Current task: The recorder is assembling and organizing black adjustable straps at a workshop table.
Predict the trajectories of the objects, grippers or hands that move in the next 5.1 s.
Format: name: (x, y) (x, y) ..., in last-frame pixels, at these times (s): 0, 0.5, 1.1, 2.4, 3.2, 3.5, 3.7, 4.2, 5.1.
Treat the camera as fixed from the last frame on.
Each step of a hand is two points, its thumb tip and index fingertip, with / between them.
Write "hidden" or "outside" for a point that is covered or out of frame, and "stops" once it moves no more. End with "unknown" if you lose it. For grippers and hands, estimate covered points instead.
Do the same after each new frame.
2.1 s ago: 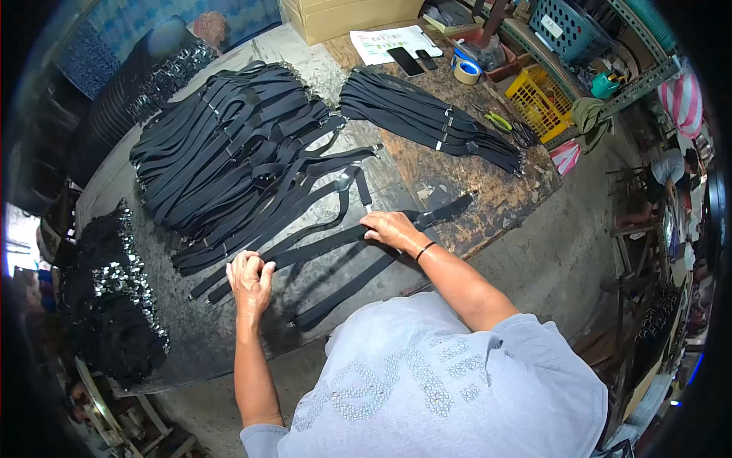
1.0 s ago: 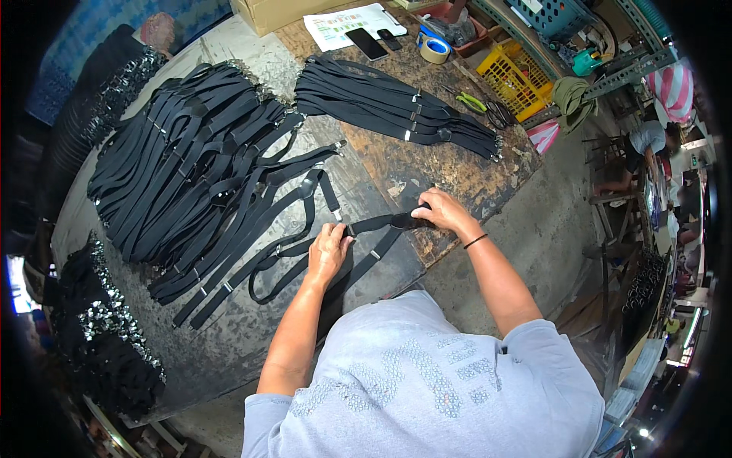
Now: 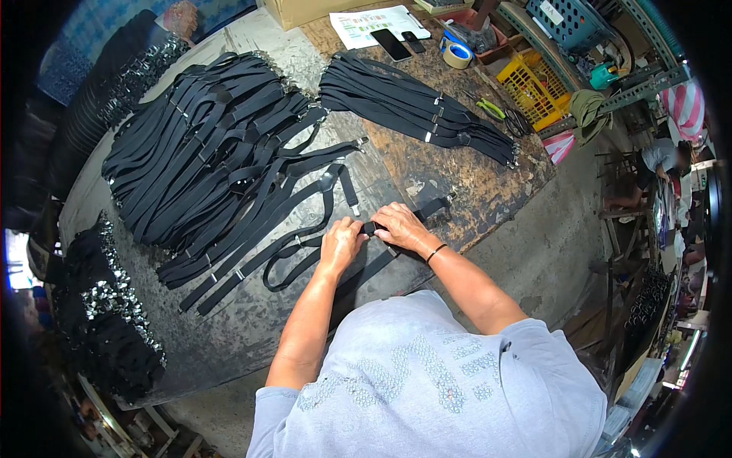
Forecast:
black Y-shaped suspenders with metal clips: (368, 229) (379, 226) (372, 231) (349, 249) (354, 259) (361, 259) (341, 248) (338, 268) (310, 291)
left hand: (365, 237)/(361, 224) (365, 239)/(362, 224) (368, 239)/(364, 225) (347, 257)/(338, 243) (334, 261)/(342, 244) (333, 263)/(344, 248) (332, 286)/(343, 278) (308, 314)/(305, 314) (190, 439)/(186, 444)
right hand: (380, 231)/(375, 221) (426, 206)/(429, 191) (376, 227)/(383, 220) (348, 214)/(356, 190) (351, 213)/(360, 184) (353, 212)/(361, 183) (361, 210)/(367, 182) stops

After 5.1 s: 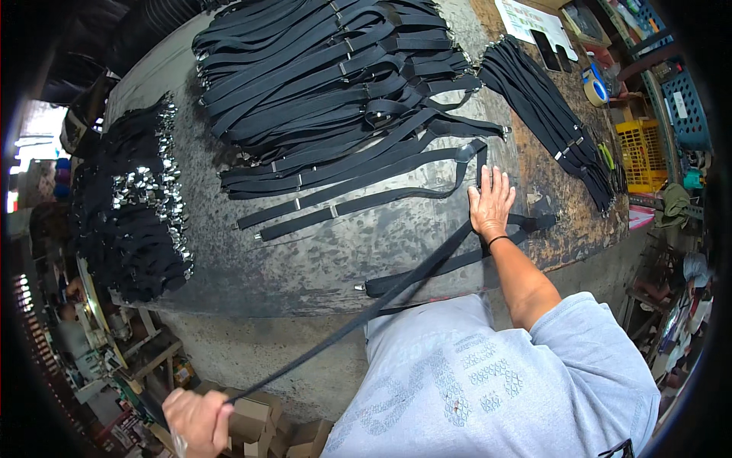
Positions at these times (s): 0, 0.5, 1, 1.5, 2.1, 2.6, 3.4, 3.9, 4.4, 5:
black Y-shaped suspenders with metal clips: (432, 263) (451, 222) (477, 210) (633, 166) hidden hidden (660, 257) (580, 190) (572, 117) (556, 122)
left hand: (229, 402)/(220, 405) (362, 260)/(351, 260) (432, 227)/(425, 197) (682, 112)/(654, 124) unknown
right hand: (471, 189)/(485, 167) (492, 193)/(495, 174) (534, 217)/(542, 221) unknown

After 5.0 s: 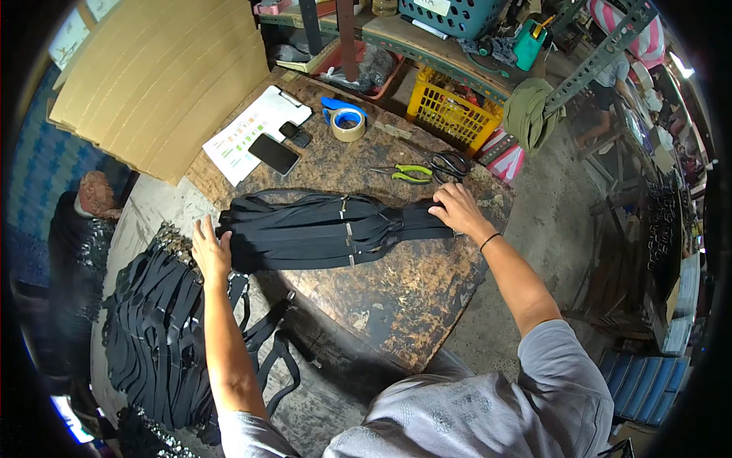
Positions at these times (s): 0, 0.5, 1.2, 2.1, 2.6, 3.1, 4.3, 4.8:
black Y-shaped suspenders with metal clips: (267, 366) (267, 366) (277, 395) (280, 416) (276, 419) (279, 454) (339, 375) (326, 373)
left hand: (228, 232)/(210, 215) (347, 396)/(341, 391) (330, 420)/(299, 414) (338, 439)/(320, 437) (321, 444)/(303, 442) (328, 449)/(300, 452) outside (298, 454)/(275, 449)
right hand: (432, 210)/(439, 200) (362, 302)/(361, 298) (329, 407)/(322, 397) (277, 307)/(280, 302) (435, 364)/(441, 362) (333, 442)/(299, 432) (391, 328)/(407, 313) (384, 310)/(395, 292)

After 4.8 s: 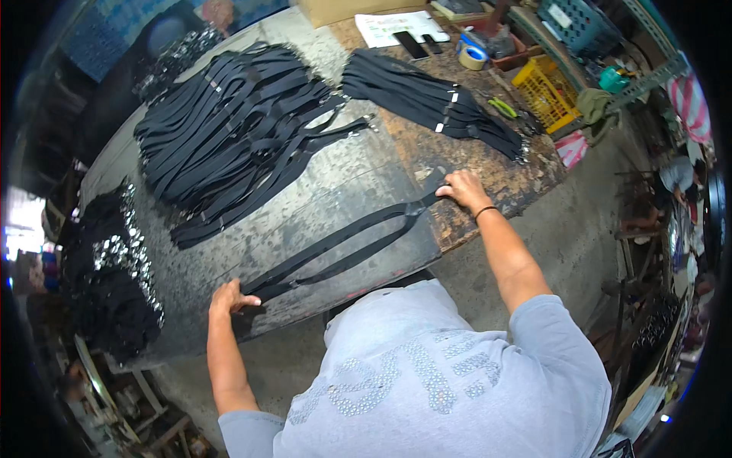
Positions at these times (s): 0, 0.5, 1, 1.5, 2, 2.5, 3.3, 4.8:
black Y-shaped suspenders with metal clips: (343, 235) (331, 239) (337, 255) (331, 253) (333, 250) (329, 252) (338, 249) (354, 242)
left hand: (259, 304)/(238, 289) (272, 303)/(250, 268) (305, 294)/(295, 288) (310, 288)/(309, 288) (316, 286)/(314, 289) (318, 294)/(307, 277) (306, 292)/(297, 293) (371, 268)/(363, 255)
right hand: (437, 192)/(450, 186) (450, 188)/(459, 167) (375, 259)/(373, 250) (321, 286)/(315, 278) (326, 283)/(320, 277) (325, 289)/(313, 271) (349, 277)/(345, 265) (379, 253)/(381, 238)

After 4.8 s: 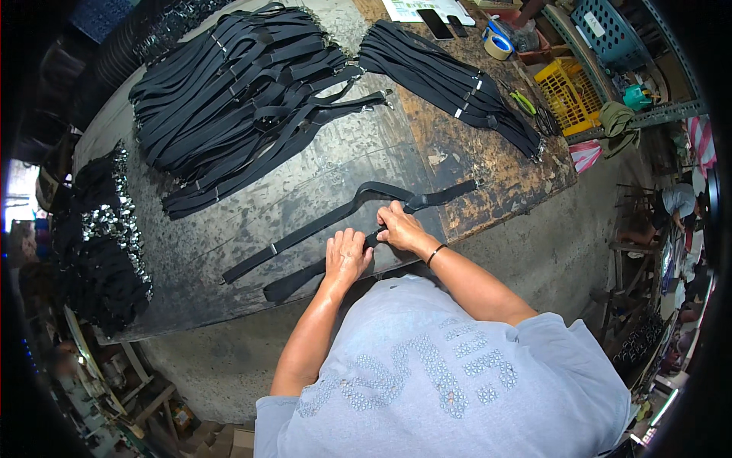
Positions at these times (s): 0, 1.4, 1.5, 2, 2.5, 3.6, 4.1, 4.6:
black Y-shaped suspenders with metal clips: (355, 223) (331, 238) (330, 242) (329, 244) (324, 244) (342, 232) (336, 229) (315, 216)
left hand: (370, 252)/(363, 238) (314, 282)/(322, 299) (307, 266)/(326, 281) (295, 263)/(320, 276) (287, 297)/(294, 304) (270, 278)/(267, 276) (270, 259)/(261, 245) (271, 253)/(265, 251)
right hand: (379, 237)/(382, 221) (362, 206)/(369, 180) (363, 206)/(369, 180) (369, 203)/(373, 177) (370, 205)/(375, 178) (376, 193)/(394, 164) (399, 190)/(399, 188) (290, 237)/(283, 229)

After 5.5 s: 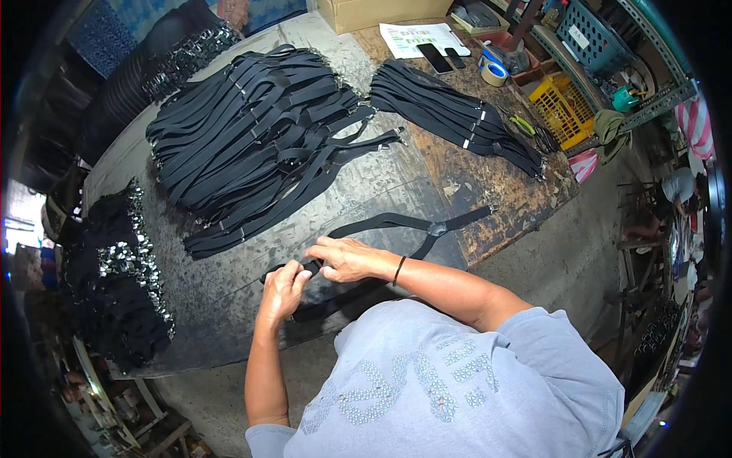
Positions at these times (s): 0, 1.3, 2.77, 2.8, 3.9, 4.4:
black Y-shaped suspenders with metal clips: (355, 229) (367, 227) (373, 232) (372, 232) (378, 231) (369, 232)
left hand: (307, 273)/(299, 274) (351, 236)/(350, 220) (349, 242)/(350, 227) (349, 242)/(350, 227) (356, 240)/(358, 222) (330, 247)/(330, 232)
right hand: (325, 270)/(315, 257) (375, 232)/(375, 219) (393, 225)/(394, 218) (390, 229)/(392, 221) (397, 233)/(401, 219) (381, 234)/(387, 221)

